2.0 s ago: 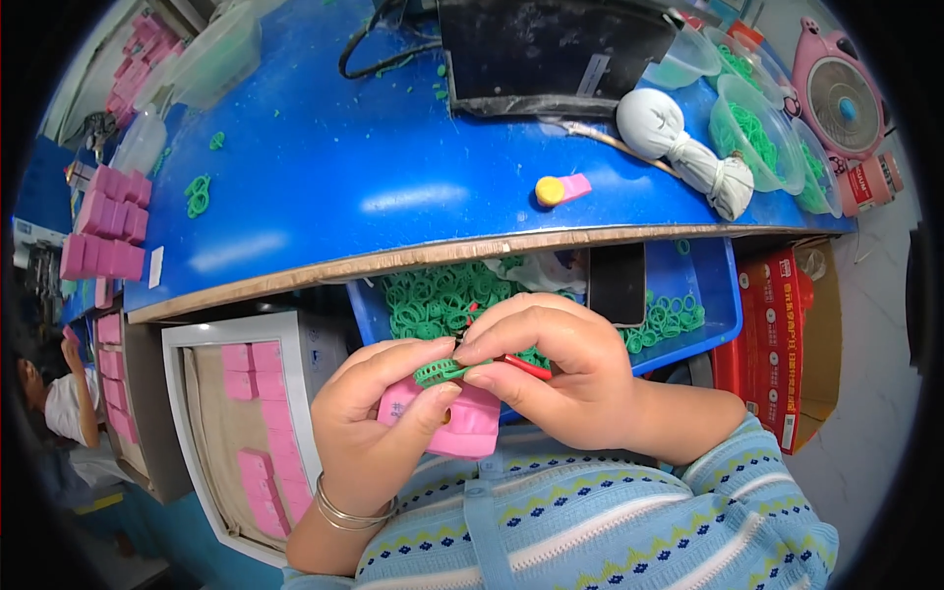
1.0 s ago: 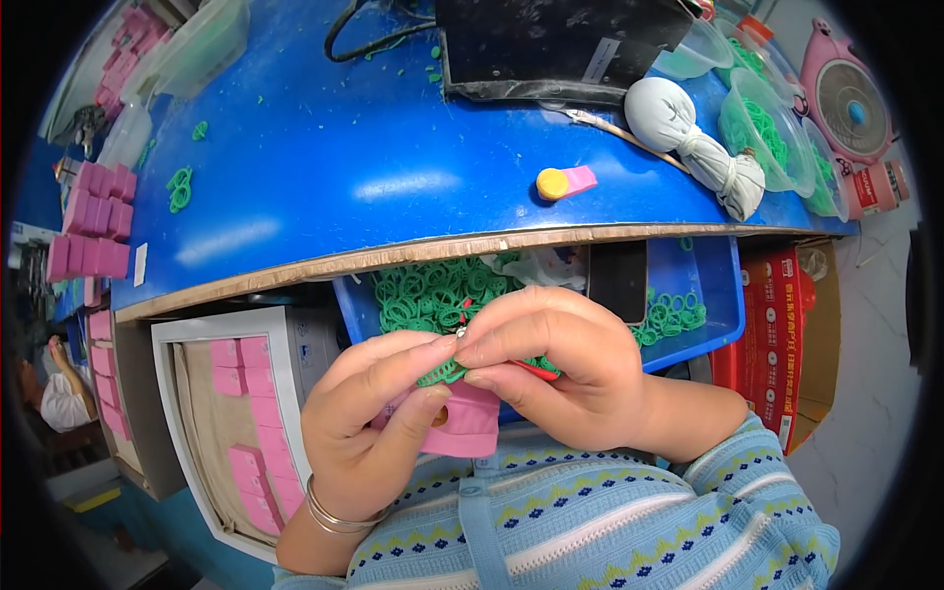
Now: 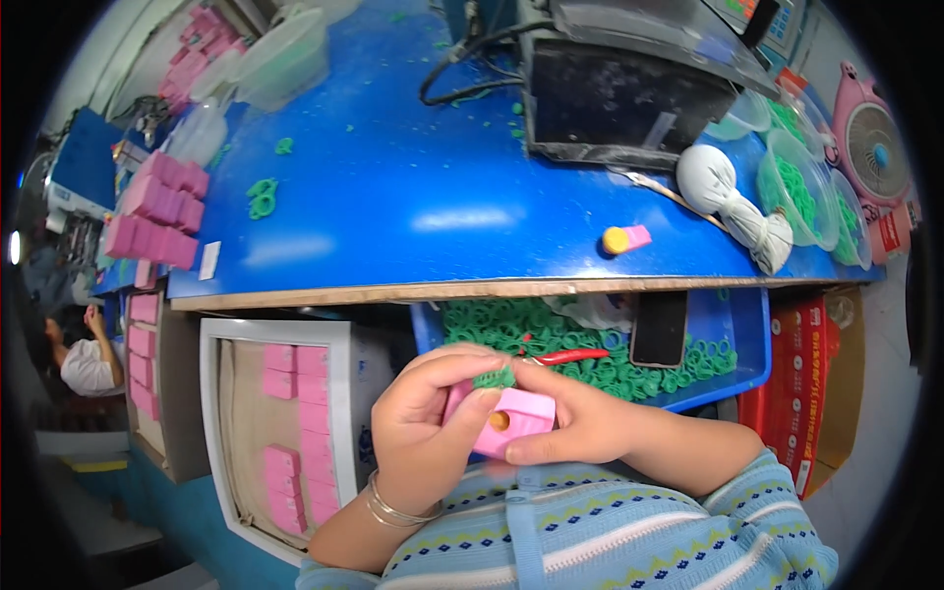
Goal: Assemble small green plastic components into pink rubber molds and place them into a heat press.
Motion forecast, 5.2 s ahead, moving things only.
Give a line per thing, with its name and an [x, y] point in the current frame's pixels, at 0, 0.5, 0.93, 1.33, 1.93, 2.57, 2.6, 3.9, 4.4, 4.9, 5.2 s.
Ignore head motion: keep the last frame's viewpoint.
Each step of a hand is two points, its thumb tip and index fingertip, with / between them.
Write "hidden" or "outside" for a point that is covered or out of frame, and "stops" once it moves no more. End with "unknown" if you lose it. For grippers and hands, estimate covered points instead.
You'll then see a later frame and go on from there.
pink rubber mold: [504, 419] [502, 394] [449, 398] [457, 419] [494, 405] [482, 412] [489, 411] [522, 408] [546, 453] [541, 430] [527, 420]
green plastic ring with stem: [494, 379] [287, 198] stops
white tied cloth pouch: [732, 204] [732, 204] [732, 204] [713, 189] [572, 338] [692, 187] [694, 187] [711, 211] stops
pink and yellow mold insert: [625, 239] [625, 239] [625, 239] [625, 239] [625, 239] [625, 239] [625, 239] [526, 385] [571, 434] [566, 425] [563, 420]
left hand: [484, 388]/[478, 358] [381, 332]/[322, 240] [314, 392]/[439, 354] [415, 359]/[452, 373] [451, 308]/[521, 313] [461, 364]/[493, 375] [477, 385]/[496, 374] [513, 401]/[529, 363] [557, 453]/[558, 418] [545, 423]/[544, 383] [538, 423]/[530, 382]
right hand: [506, 452]/[480, 365] [523, 389]/[484, 375] [506, 391]/[503, 400] [721, 228]/[724, 174] [607, 376]/[577, 348] [700, 235]/[694, 187] [684, 240]/[679, 194] [532, 434]/[557, 392] [538, 323]/[556, 394] [535, 331]/[560, 364] [530, 322]/[547, 363]

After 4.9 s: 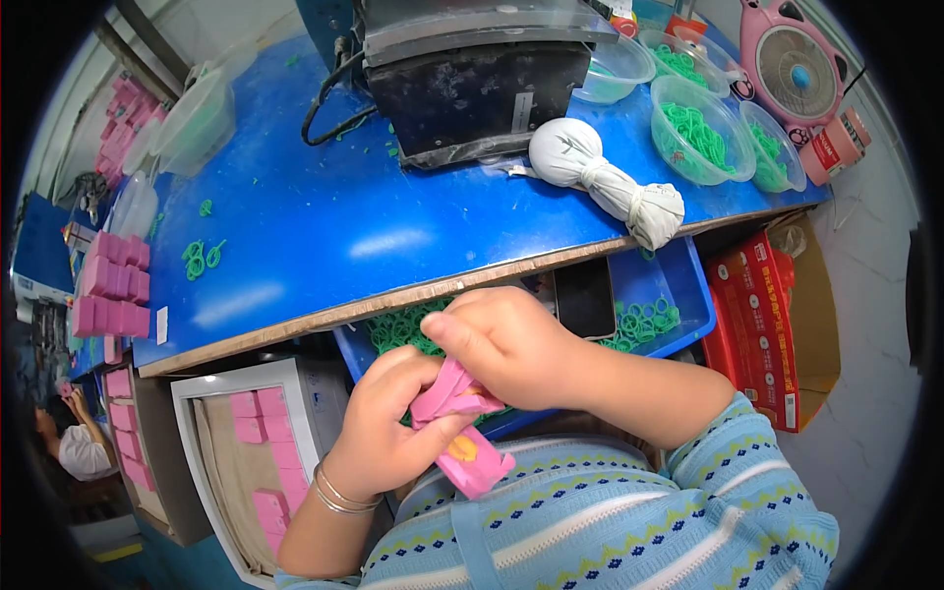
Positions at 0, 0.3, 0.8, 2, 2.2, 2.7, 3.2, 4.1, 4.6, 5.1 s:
pink rubber mold: [460, 423] [446, 416] [451, 429] [453, 401] [453, 398] [452, 408] [451, 411] [430, 374] [433, 379] [443, 394]
pink and yellow mold insert: [474, 414] [471, 410] [467, 403] [457, 398] [458, 393] [450, 397] [448, 402] hidden hidden hidden
left hand: [468, 416]/[455, 378] [461, 417]/[444, 380] [455, 425]/[451, 385] [458, 409]/[435, 351] [453, 406]/[429, 353] [444, 391]/[418, 329] [437, 389]/[420, 325] [413, 373]/[422, 319] [447, 411]/[427, 341] [453, 441]/[440, 349]
right hand: [424, 332]/[465, 358] [420, 325]/[453, 360] [422, 308]/[452, 368] [453, 384]/[470, 387] [451, 377]/[465, 382] [458, 413]/[458, 382] [454, 422]/[453, 369] [467, 394]/[450, 361] [455, 402]/[467, 358] [445, 427]/[421, 368]

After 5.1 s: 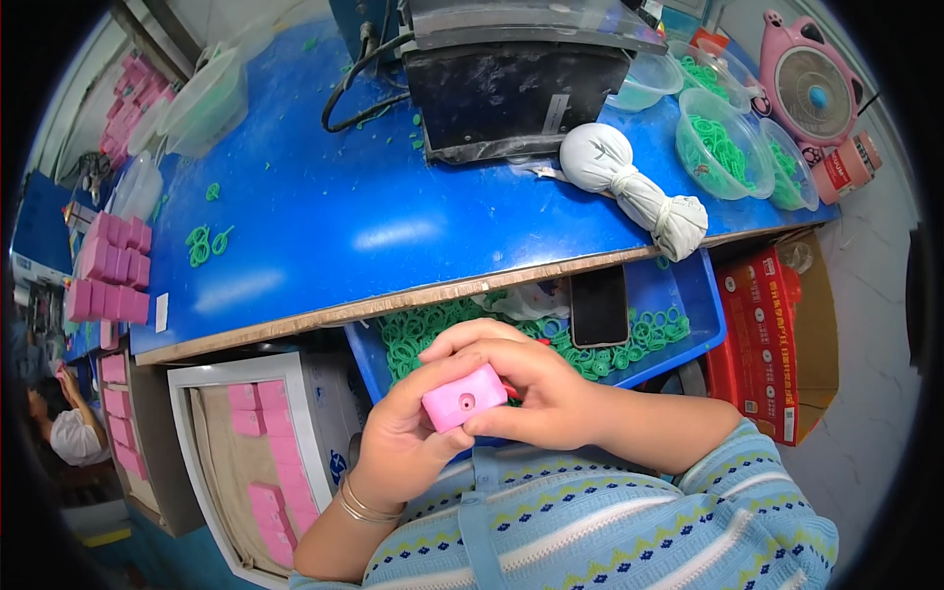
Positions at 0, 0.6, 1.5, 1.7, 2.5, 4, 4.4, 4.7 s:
pink rubber mold: [465, 398] [463, 385] [353, 280] [344, 289] [354, 226] outside outside hidden
pink rubber mold: hidden hidden outside outside [314, 248] [334, 237] stops
clear plastic plate: [528, 22] [528, 22] [520, 8] [555, 57] [435, 371] [555, 21] [513, 4] [522, 17]
left hand: [474, 446]/[463, 351] [486, 434]/[423, 327] [376, 328]/[315, 225] [369, 323]/[297, 224] [373, 297]/[265, 193] [364, 269]/[268, 198] [363, 277]/[268, 202] [360, 280]/[263, 203]
right hand: [467, 432]/[442, 370] [462, 360]/[427, 354] [625, 24]/[560, 74] [657, 125]/[582, 143] [519, 426]/[457, 380] [701, 57]/[601, 28] [658, 36]/[609, 64] [652, 38]/[613, 84]

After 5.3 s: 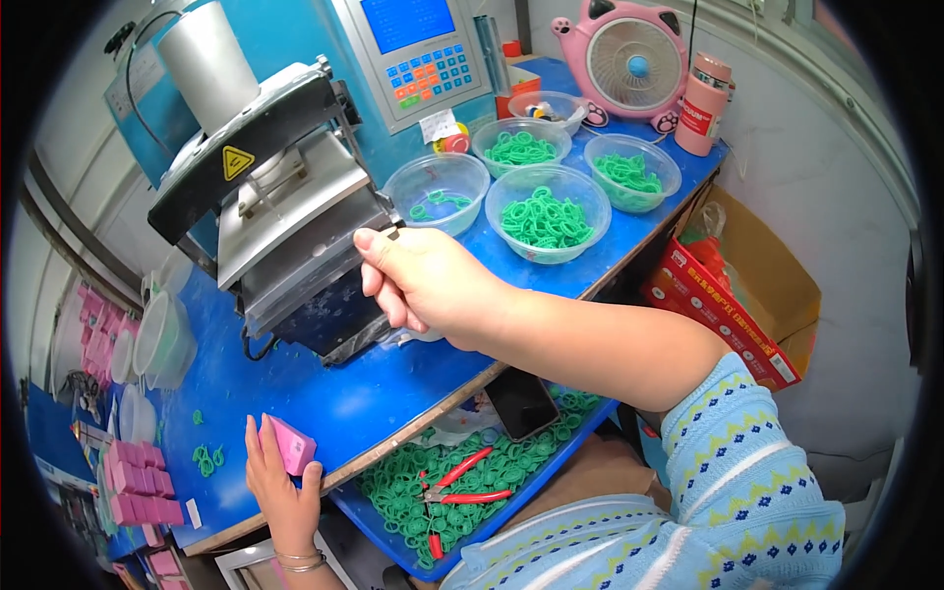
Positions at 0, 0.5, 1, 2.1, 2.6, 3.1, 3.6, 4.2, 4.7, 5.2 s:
pink rubber mold: [291, 445] [310, 455] outside hidden hidden hidden hidden hidden hidden hidden
pink rubber mold: hidden hidden hidden [338, 549] [394, 545] [372, 550] [356, 542] [356, 536] [397, 527] [392, 505]
clear plastic plate: [317, 270] [297, 287] [302, 259] stops
pink and yellow mold insert: hidden hidden hidden hidden [408, 523] [389, 536] [379, 410] [371, 413] stops
left hand: [315, 464]/[261, 419] [343, 472]/[264, 439] outside [381, 565]/[306, 533] [431, 566]/[390, 523] [373, 566]/[346, 556] [341, 554]/[320, 543] [327, 538]/[325, 503] [448, 537]/[376, 485] [483, 570]/[340, 479]
right hand: [363, 231]/[370, 292] [354, 205]/[391, 238] [410, 162]/[443, 194] [406, 547]/[404, 527] [405, 553]/[425, 525] [394, 546]/[405, 550] [388, 388]/[403, 382] [408, 547]/[371, 516] [394, 510]/[410, 498] [380, 489]/[392, 520]

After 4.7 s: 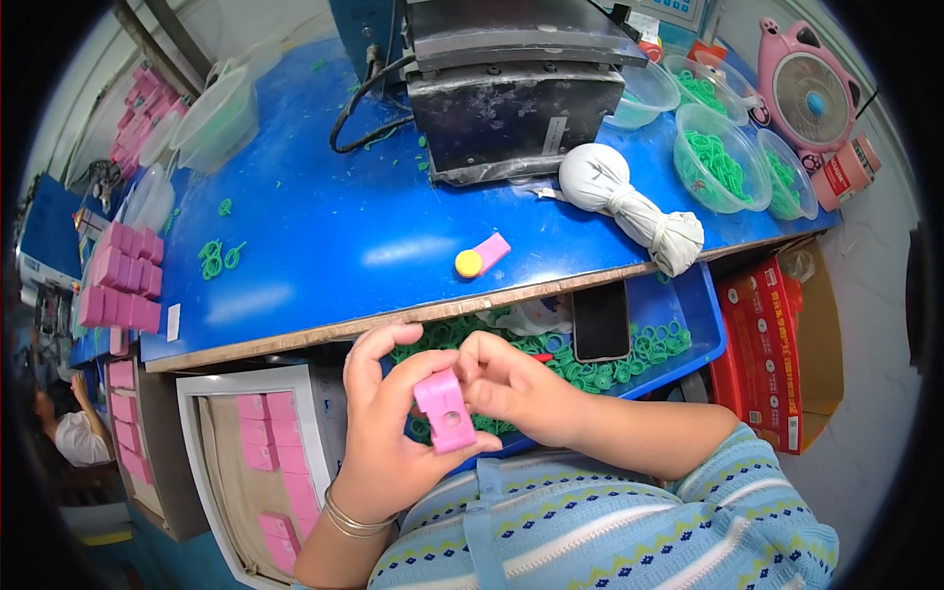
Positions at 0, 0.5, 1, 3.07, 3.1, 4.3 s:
pink rubber mold: [445, 412] [461, 382] [449, 380] [401, 421] [401, 420] [395, 404]
green plastic ring with stem: hidden hidden [451, 391] [397, 418] [401, 416] hidden
left hand: [496, 444]/[449, 349] [535, 498]/[405, 325] [455, 406]/[381, 319] [321, 357]/[372, 343] [323, 358]/[376, 346] [333, 385]/[378, 334]
right hand: [456, 389]/[471, 380] [458, 356]/[443, 401] [460, 379]/[457, 378] [424, 440]/[396, 394] [425, 437]/[400, 394] [417, 450]/[414, 428]

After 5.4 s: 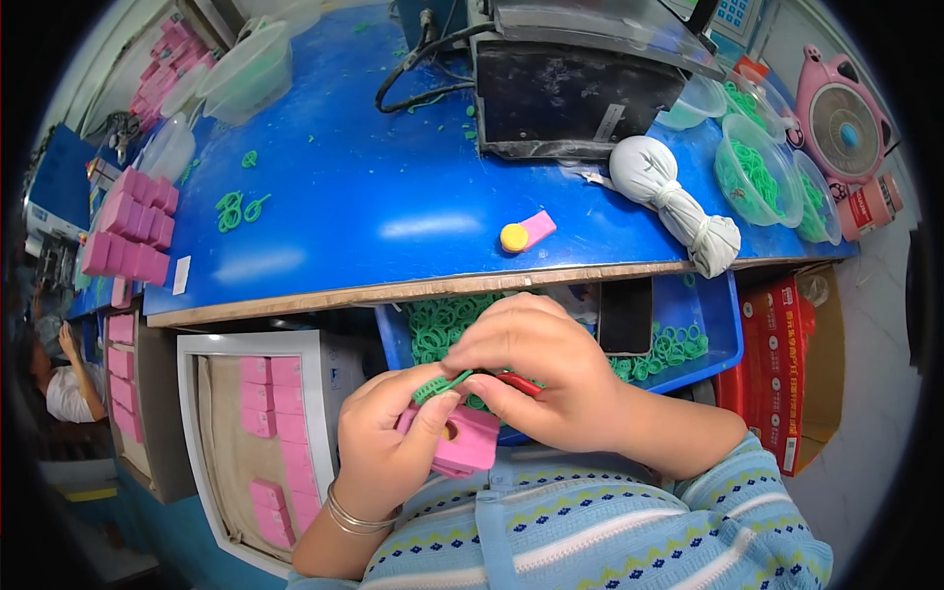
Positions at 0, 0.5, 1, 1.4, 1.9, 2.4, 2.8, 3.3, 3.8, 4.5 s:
pink rubber mold: [457, 438] [467, 426] [483, 427] [473, 444] [468, 440] [460, 436] [469, 429] [421, 374] [488, 387] [442, 387]
green plastic ring with stem: [435, 389] [439, 394] [464, 404] [441, 399] [458, 403] [452, 412] [456, 403] [841, 176] hidden hidden
red-handled cutting pliers: [513, 382] [504, 376] [497, 370] [491, 366] hidden hidden hidden [525, 361] stops
pink and yellow mold insert: [525, 233] [525, 233] [525, 233] [525, 233] [525, 233] [525, 233] [525, 233] [525, 233] [525, 233] [486, 484]
left hand: [454, 397]/[455, 367] [454, 399]/[446, 375] [463, 405]/[470, 377] [464, 405]/[460, 375] [481, 428]/[451, 372] [484, 446]/[453, 384] [476, 429]/[443, 368] [373, 348]/[432, 341] [487, 429]/[495, 357] [413, 363]/[455, 328]
right hand: [476, 382]/[470, 358] [481, 380]/[483, 365] [486, 388]/[503, 382] [493, 346]/[530, 353] [492, 377]/[504, 401] [494, 380]/[509, 399] [499, 406]/[498, 367] [838, 195]/[841, 197] [662, 246]/[669, 220] [505, 468]/[489, 442]

